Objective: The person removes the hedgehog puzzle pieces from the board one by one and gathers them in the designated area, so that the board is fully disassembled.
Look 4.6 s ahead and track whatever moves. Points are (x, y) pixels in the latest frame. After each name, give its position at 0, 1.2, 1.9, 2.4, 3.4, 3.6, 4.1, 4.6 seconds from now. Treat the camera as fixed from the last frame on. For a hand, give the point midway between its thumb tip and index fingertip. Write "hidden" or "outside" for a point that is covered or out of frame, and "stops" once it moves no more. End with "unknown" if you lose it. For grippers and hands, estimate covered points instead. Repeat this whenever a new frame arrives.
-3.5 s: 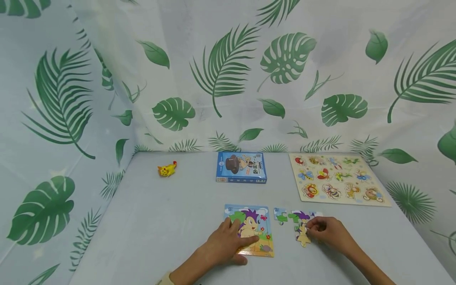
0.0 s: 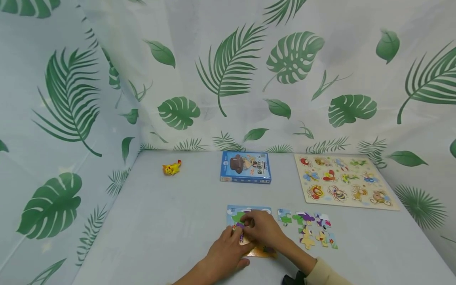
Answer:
puzzle piece with purple spines and red flower: (237, 227) (236, 227) (236, 227) (236, 227) (269, 221) (281, 225) (288, 233) (287, 234)
right hand: (249, 225) (250, 223) (250, 222) (249, 223) (281, 213) (293, 218) (300, 226) (299, 229)

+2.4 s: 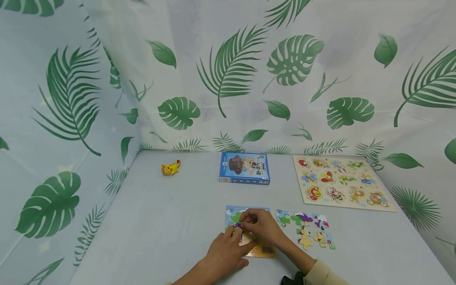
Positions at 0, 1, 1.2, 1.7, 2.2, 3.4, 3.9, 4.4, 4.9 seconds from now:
puzzle piece with purple spines and red flower: (235, 227) (268, 221) (280, 225) (287, 234) (285, 235) (285, 235) (285, 234) hidden hidden
right hand: (248, 223) (280, 214) (292, 219) (299, 227) (297, 229) (296, 230) (297, 228) (280, 231) (274, 240)

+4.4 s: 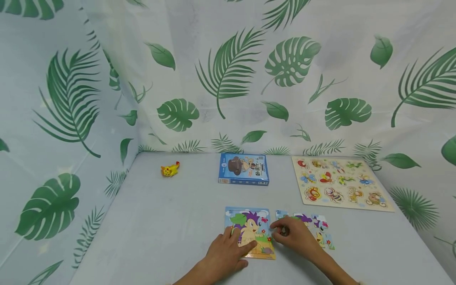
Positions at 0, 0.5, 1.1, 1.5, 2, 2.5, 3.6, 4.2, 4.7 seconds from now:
corner puzzle piece with grass and gray rock: (266, 249) (265, 248) (265, 248) (264, 248) (264, 247) (263, 246) (264, 246) (291, 239) (331, 259)
right hand: (279, 231) (273, 241) (273, 243) (274, 243) (274, 242) (274, 242) (275, 241) (304, 235) (343, 253)

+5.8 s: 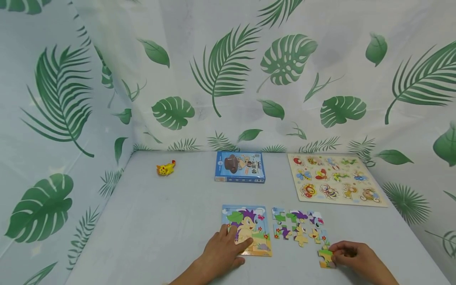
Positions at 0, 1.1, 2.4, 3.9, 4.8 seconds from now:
left hand: (257, 251) (257, 251) (258, 251) (252, 249) (248, 248)
right hand: (337, 252) (336, 252) (337, 253) (307, 237) (259, 236)

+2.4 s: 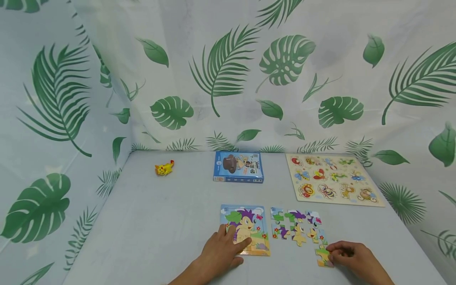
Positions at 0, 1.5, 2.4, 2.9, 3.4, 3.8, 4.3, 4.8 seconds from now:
hedgehog legs puzzle piece: (247, 249) (247, 249) (247, 249) (245, 247) (245, 245) (244, 242) stops
left hand: (256, 251) (251, 249) (246, 247) (245, 247) (244, 251) (245, 251) (244, 252) (238, 254)
right hand: (335, 252) (305, 236) (257, 236) stops

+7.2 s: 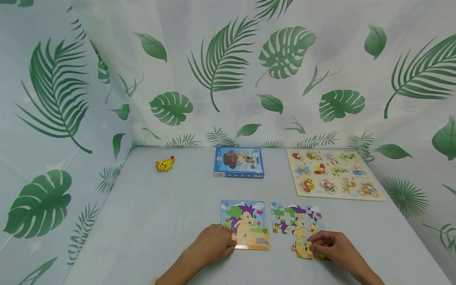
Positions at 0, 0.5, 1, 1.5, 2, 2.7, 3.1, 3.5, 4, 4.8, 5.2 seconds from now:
right hand: (315, 243) (314, 244) (314, 244) (314, 244) (314, 245) (314, 243) (299, 227) (257, 224) (246, 231) stops

